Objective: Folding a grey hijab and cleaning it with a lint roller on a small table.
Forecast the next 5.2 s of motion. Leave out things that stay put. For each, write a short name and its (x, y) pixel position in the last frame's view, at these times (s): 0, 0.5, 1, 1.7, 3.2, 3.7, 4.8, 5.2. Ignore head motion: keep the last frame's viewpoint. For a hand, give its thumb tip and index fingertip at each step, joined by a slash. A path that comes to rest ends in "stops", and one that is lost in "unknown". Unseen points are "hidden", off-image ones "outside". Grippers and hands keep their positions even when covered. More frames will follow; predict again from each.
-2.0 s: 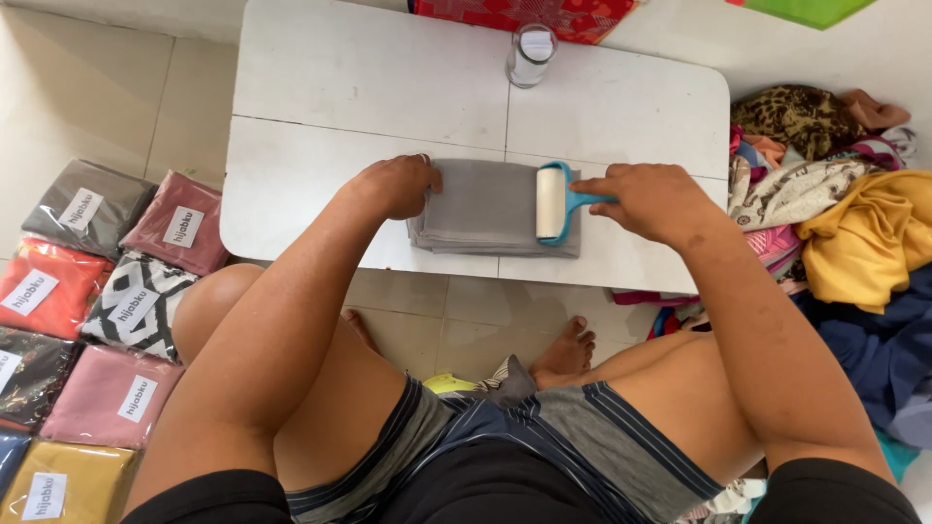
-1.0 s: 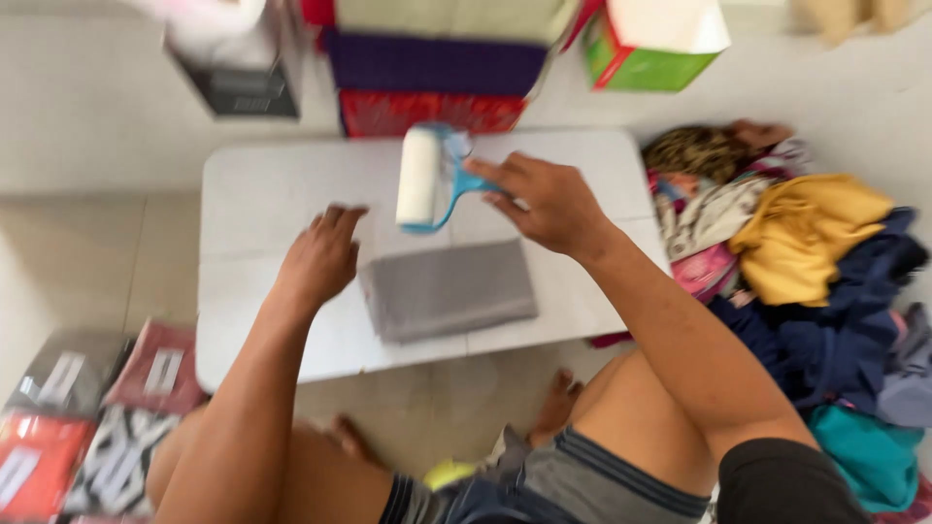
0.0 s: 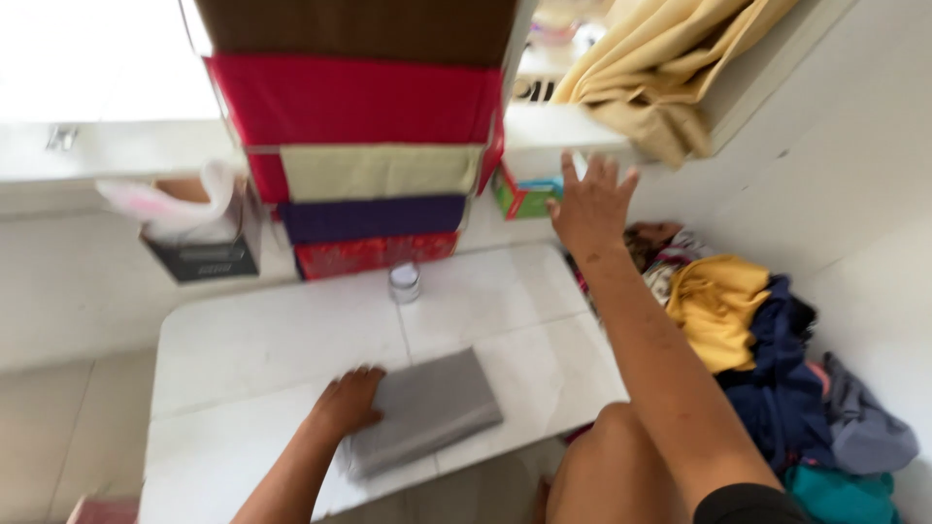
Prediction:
folded grey hijab: (421, 413) (408, 402) (386, 359) (399, 382) stops
lint roller with blue handle: (542, 188) (542, 188) (542, 188) (542, 188) (452, 363) (453, 357) (441, 353) (449, 350)
left hand: (371, 416)/(379, 375) (363, 400)/(387, 370) (339, 401)/(358, 387) (350, 436)/(339, 391) (383, 406)/(362, 400) (394, 409)/(367, 398) (389, 405)/(356, 379) (388, 414)/(364, 394)
right hand: (552, 200)/(572, 151) (449, 379)/(436, 365) (458, 363)/(447, 357) (458, 382)/(438, 356) (471, 363)/(467, 340) (479, 357)/(470, 340) (457, 356)/(455, 338) (467, 371)/(461, 346)

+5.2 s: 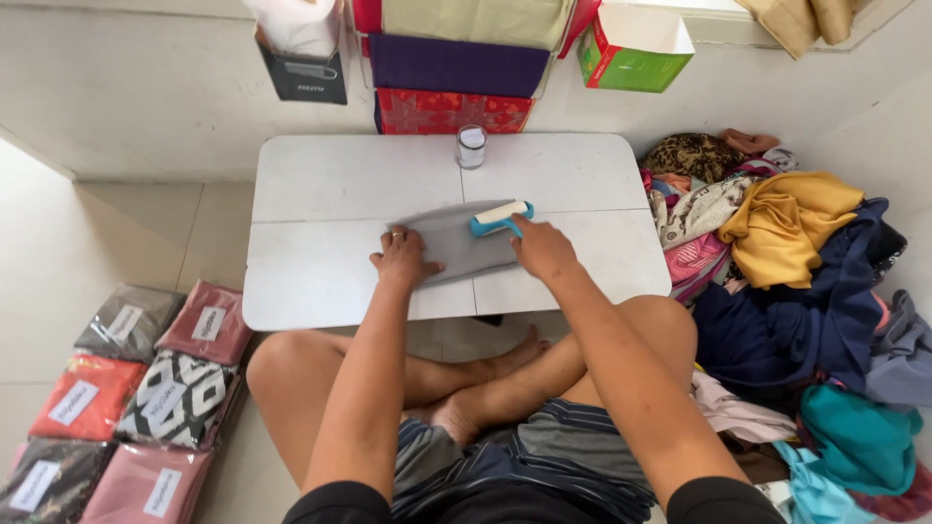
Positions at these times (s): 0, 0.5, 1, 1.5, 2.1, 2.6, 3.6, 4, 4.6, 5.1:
lint roller with blue handle: (504, 220) (519, 243) (511, 226) (499, 215) (498, 213) (516, 245) (412, 263) (482, 230) (406, 242) (462, 233)
left hand: (438, 268)/(419, 248) (428, 262)/(420, 249) (416, 268)/(416, 248) (409, 273)/(405, 248) (404, 271)/(399, 247) (397, 275)/(400, 259) (371, 272)/(373, 250) (394, 275)/(379, 249) (392, 277)/(376, 249) (411, 279)/(407, 250)
right hand: (517, 240)/(515, 219) (528, 265)/(532, 248) (521, 242)/(522, 231) (512, 237)/(514, 219) (509, 232)/(511, 215) (539, 244)/(527, 234) (435, 262)/(419, 252) (505, 224)/(489, 217) (427, 237)/(412, 228) (490, 233)/(474, 219)

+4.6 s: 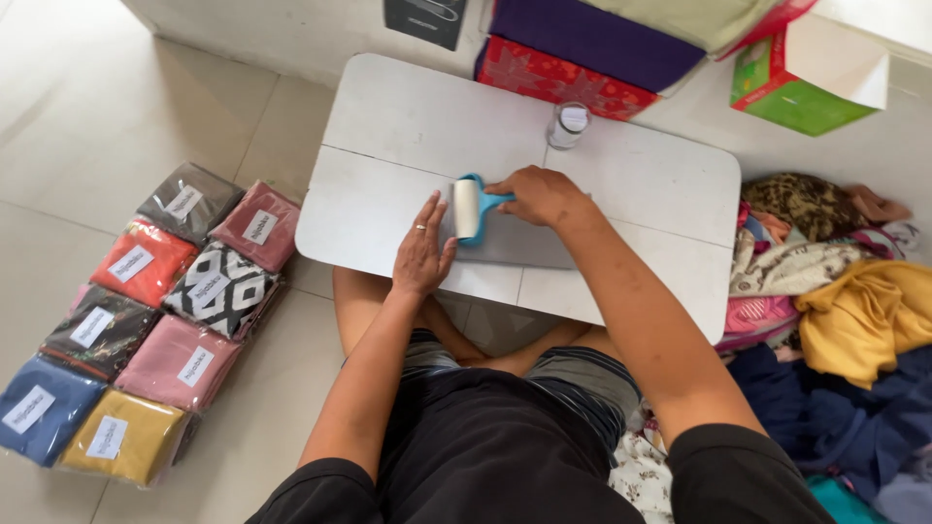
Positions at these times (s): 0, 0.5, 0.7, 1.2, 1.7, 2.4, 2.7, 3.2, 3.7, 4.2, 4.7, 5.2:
folded grey hijab: (517, 230) (517, 230) (517, 230) (517, 230) (517, 230) (521, 236) (524, 241) (530, 242) (494, 236) (495, 236) (497, 241) (497, 245)
lint roller with blue handle: (478, 207) (543, 217) (613, 231) outside (850, 104) stops
left hand: (452, 240)/(444, 204) (470, 247)/(475, 213) (473, 246)/(477, 214) (481, 254)/(476, 220) (480, 245)/(474, 211) (471, 246)/(467, 220) (554, 231)/(552, 197) (552, 235)/(540, 195) (490, 222)/(482, 218) (478, 221)/(461, 205) (480, 231)/(463, 200) (495, 244)/(508, 218)
right hand: (502, 211)/(489, 194) (572, 228)/(559, 206) (641, 244)/(630, 221) (878, 147)/outside (821, 122)/outside (581, 245)/(592, 243) (594, 250)/(594, 250) (600, 240)/(603, 238) (494, 229)/(496, 216) (482, 276)/(510, 233) (529, 275)/(521, 239) (503, 239)/(512, 207)

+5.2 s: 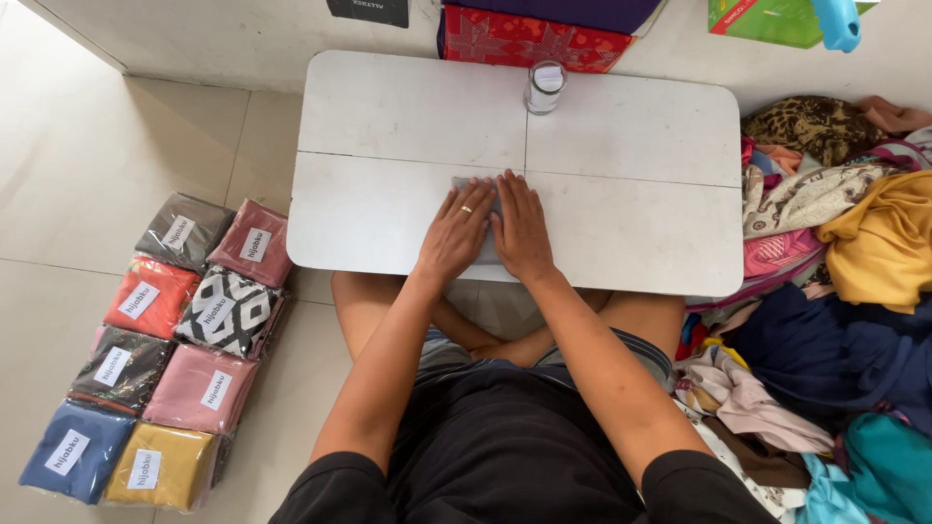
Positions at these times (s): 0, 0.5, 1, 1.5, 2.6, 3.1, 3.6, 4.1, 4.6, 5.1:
folded grey hijab: (488, 220) (488, 220) (493, 217) (484, 229) (485, 224) (485, 224) (503, 214) (524, 223) (524, 223) (512, 216)
lint roller with blue handle: (833, 15) (833, 15) outside outside (488, 182) (506, 205) (592, 195) (556, 202) (559, 221) (636, 203)
left hand: (486, 219)/(495, 189) (493, 229)/(487, 188) (519, 230)/(528, 193) (503, 239)/(488, 190) (448, 234)/(450, 189) (458, 236)/(448, 183) (511, 254)/(511, 208) (508, 249)/(499, 203) (497, 215)/(497, 202) (502, 183)/(486, 181)
right hand: (494, 213)/(497, 177) (500, 220)/(513, 175) outside (866, 33)/outside (523, 201)/(512, 174) (544, 227)/(528, 197) (618, 233)/(618, 196) (568, 238)/(571, 206) (577, 253)/(576, 223) (655, 248)/(658, 215)

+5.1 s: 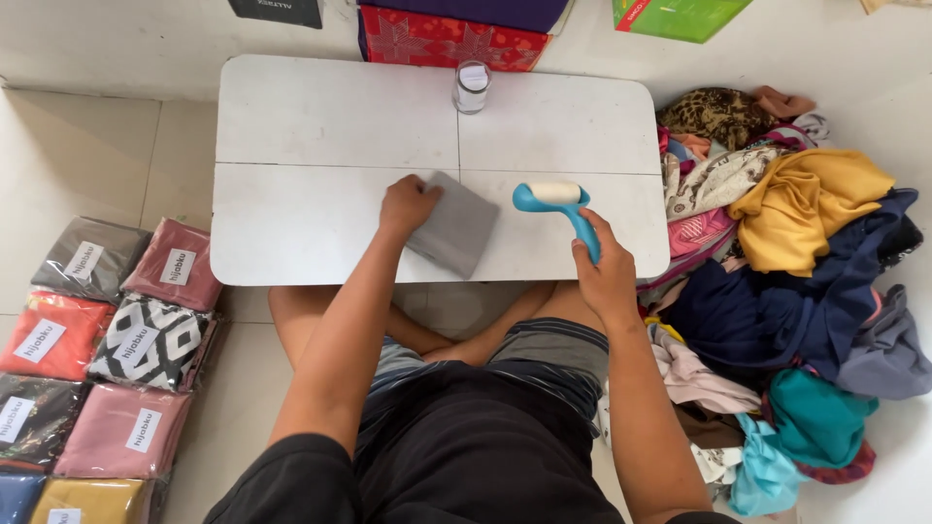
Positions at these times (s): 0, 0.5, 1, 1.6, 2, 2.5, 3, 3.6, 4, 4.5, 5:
folded grey hijab: (451, 224) (445, 219) (445, 219) (452, 215) (453, 225) (447, 200) (442, 211) stops
lint roller with blue handle: (558, 202) (478, 212) (487, 239) (588, 148) outside outside (472, 187) (464, 224) (455, 209) (454, 217) (414, 201)
left hand: (439, 193)/(424, 193) (448, 245)/(422, 198) (435, 240)/(423, 194) (448, 209)/(430, 171) (446, 219)/(440, 190) (468, 246)/(460, 213) (440, 235)/(418, 189) (416, 236)/(411, 186) (404, 238)/(406, 187) (372, 217)/(375, 169) (370, 215)/(375, 174)
right hand: (580, 243)/(581, 212) (494, 244)/(493, 215) (509, 264)/(506, 239) (607, 197)/(612, 157) (712, 8)/outside (717, 0)/outside (504, 230)/(502, 191) (478, 245)/(478, 221) (476, 239)/(474, 210) (489, 213)/(464, 205) (457, 203)/(426, 186)

